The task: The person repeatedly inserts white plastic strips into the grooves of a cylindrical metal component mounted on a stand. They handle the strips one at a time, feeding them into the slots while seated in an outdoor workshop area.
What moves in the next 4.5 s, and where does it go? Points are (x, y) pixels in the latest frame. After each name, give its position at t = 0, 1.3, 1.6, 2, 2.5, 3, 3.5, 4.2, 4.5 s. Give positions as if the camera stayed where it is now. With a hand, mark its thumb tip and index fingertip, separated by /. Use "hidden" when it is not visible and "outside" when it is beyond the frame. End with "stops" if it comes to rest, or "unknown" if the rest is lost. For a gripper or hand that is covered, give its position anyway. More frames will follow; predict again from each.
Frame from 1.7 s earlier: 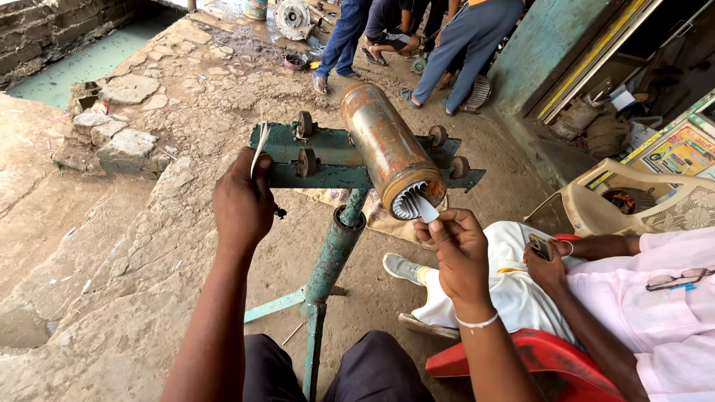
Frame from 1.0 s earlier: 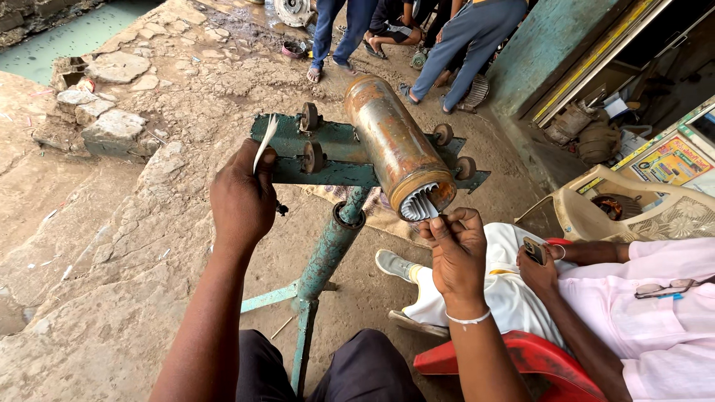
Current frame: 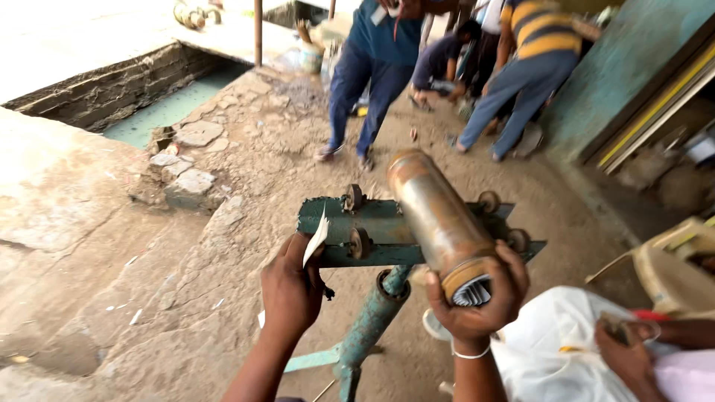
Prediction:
rusty metal stator cylinder: (442, 227) (451, 214) stops
green metal swivel stand: (397, 240) (412, 232) stops
bundle of white plastic strips: (314, 242) outside outside outside outside (375, 397) outside outside outside
white plastic strip: hidden hidden (437, 394) outside outside (421, 401) outside outside (463, 397)
left hand: (313, 253)/(315, 237) outside outside (409, 399)/(406, 390) outside (412, 399)/(409, 385) outside outside outside/(425, 398)
right hand: (430, 271)/(491, 255) outside (436, 401)/(418, 392) (449, 400)/(450, 391) outside outside outside outside/(424, 387) outside

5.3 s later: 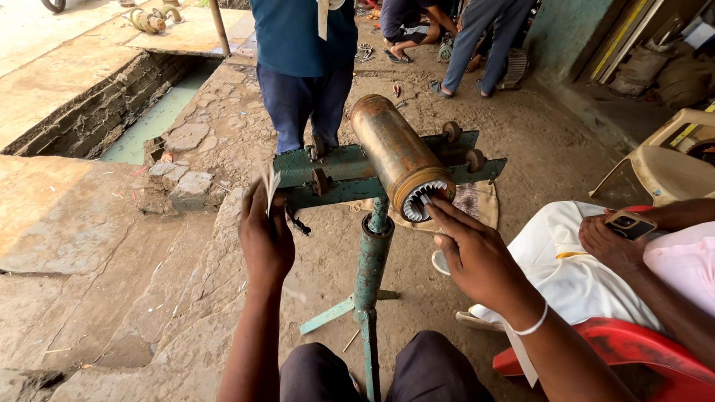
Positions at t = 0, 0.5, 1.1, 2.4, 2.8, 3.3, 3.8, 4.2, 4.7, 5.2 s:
green metal swivel stand: (366, 181) (367, 177) (373, 175) (376, 173) (375, 173) (375, 169) (374, 172) (373, 169) (381, 172) (384, 168)
bundle of white plastic strips: (270, 192) (278, 198) (276, 202) (266, 194) (260, 192) (256, 191) (252, 197) (249, 194) (260, 189) (263, 185)
white plastic strip: (426, 200) (435, 205) (446, 211) (460, 228) (455, 220) (451, 222) (446, 211) (436, 209) (431, 203) (430, 204)
left hand: (276, 197)/(271, 179) (284, 203)/(283, 187) (286, 203)/(286, 187) (280, 201)/(280, 190) (277, 200)/(275, 190) (274, 200)/(269, 189) (269, 200)/(265, 188) (268, 199)/(261, 187) (278, 195)/(275, 186) (279, 194)/(279, 184)
right hand: (440, 239)/(429, 206) (439, 223)/(428, 200) (446, 223)/(452, 220) (452, 245)/(464, 236) (455, 238)/(462, 235) (447, 244)/(456, 235) (438, 226)/(447, 219) (430, 223)/(437, 216) (431, 221)/(437, 207) (437, 214)/(447, 212)

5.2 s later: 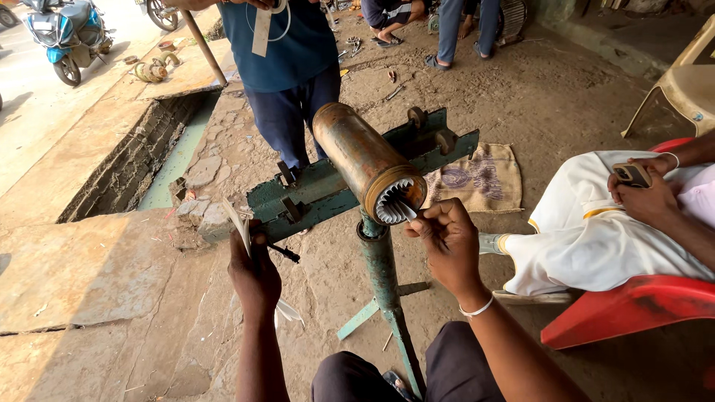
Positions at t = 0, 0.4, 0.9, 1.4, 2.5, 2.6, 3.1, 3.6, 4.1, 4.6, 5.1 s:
bundle of white plastic strips: (240, 229) (240, 229) (351, 324) (379, 322) (395, 351) (389, 346) (397, 355) (405, 363) (403, 328) (239, 267) (268, 248)
white plastic strip: hidden hidden hidden (407, 295) (394, 321) (393, 319) hidden hidden hidden (417, 200) (422, 200)
left hand: (257, 235)/(256, 224) (258, 236)/(257, 226) (351, 309)/(370, 315) (391, 311)/(406, 322) (370, 336)/(379, 316) (365, 328)/(372, 317) (379, 323)/(385, 326) (381, 335)/(383, 337) (385, 324)/(392, 311) (281, 255)/(264, 241) (288, 245)/(275, 231)
right hand: (417, 220)/(427, 215) (413, 219)/(430, 213) (396, 291)/(394, 276) (414, 297)/(407, 302) (427, 333)/(413, 318) (426, 332)/(417, 320) (417, 342)/(416, 328) (427, 350)/(428, 345) (428, 335)/(413, 320) (450, 240)/(423, 209) (449, 208)/(421, 190)

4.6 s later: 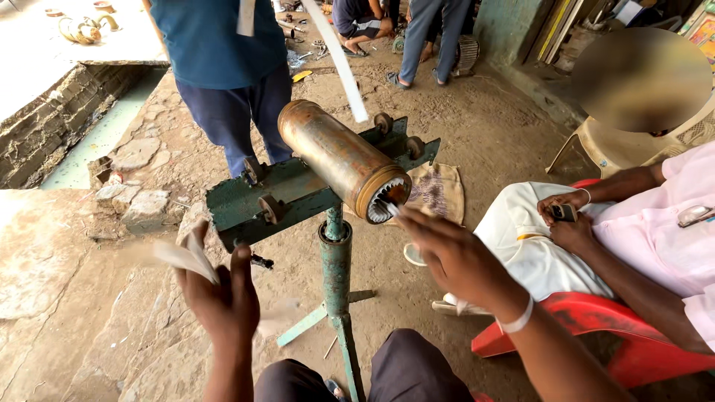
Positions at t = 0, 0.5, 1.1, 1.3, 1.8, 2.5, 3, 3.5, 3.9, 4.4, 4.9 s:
green metal swivel stand: (316, 188) (319, 187) (323, 185) (325, 190) (328, 191) (331, 183) (331, 186) (326, 192) (325, 189) (324, 191) (319, 181)
bundle of white plastic strips: (195, 262) (228, 244) (227, 241) (225, 240) (221, 239) (214, 236) (218, 234) (220, 237) (218, 239) (218, 234) (217, 223)
white plastic strip: (392, 209) (398, 209) (404, 210) (395, 213) (403, 223) (410, 219) (405, 220) (392, 215) (391, 215) (392, 215) (380, 208)
left hand: (244, 253)/(227, 236) (251, 242)/(236, 226) (246, 239)/(235, 223) (245, 239)/(235, 223) (240, 237)/(233, 223) (236, 230)/(228, 217) (238, 233)/(231, 219) (237, 233)/(234, 220) (236, 232)/(234, 221) (237, 230)/(235, 223) (233, 227)/(200, 212)
right hand: (419, 250)/(398, 219) (419, 220)/(394, 199) (410, 231)/(412, 223) (398, 231)/(401, 223) (402, 246)/(406, 233) (412, 249)/(417, 235) (406, 240)/(414, 234) (393, 236)/(396, 225) (399, 228)/(400, 219) (399, 225)/(413, 219) (384, 221)/(398, 213)

